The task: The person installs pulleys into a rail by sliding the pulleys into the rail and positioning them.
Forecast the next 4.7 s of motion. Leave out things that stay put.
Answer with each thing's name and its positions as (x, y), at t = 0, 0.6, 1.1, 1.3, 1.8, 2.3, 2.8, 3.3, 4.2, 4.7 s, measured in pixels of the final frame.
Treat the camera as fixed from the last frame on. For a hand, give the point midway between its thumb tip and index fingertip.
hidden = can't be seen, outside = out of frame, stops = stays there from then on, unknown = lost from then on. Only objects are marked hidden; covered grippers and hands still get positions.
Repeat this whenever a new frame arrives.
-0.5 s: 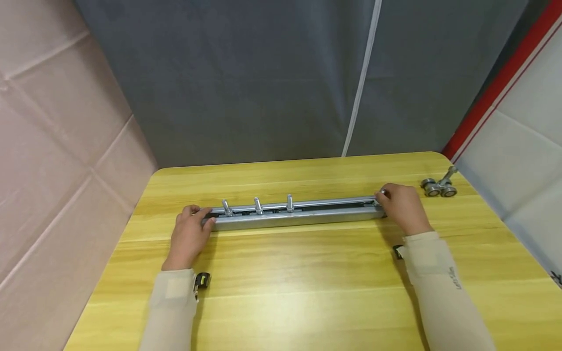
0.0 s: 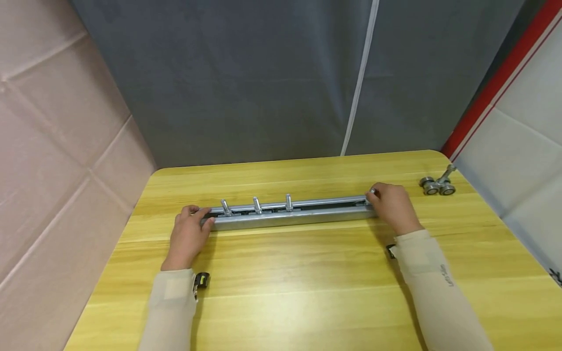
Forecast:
metal pulley with upright bolt: (371, 200) (363, 200) (355, 200) (351, 200) (338, 200) (325, 202) (320, 202) stops
right hand: (371, 197) (362, 198) (353, 198) (351, 199) (337, 201) (324, 203) (318, 203) (317, 202) (317, 203) (348, 188)

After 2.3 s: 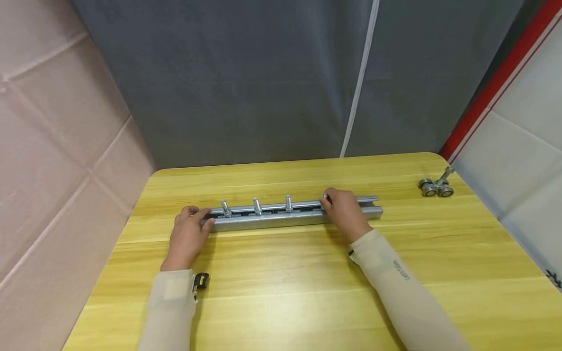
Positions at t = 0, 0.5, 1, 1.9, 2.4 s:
right hand: (323, 204) (318, 204) (317, 204) (317, 204) (347, 189)

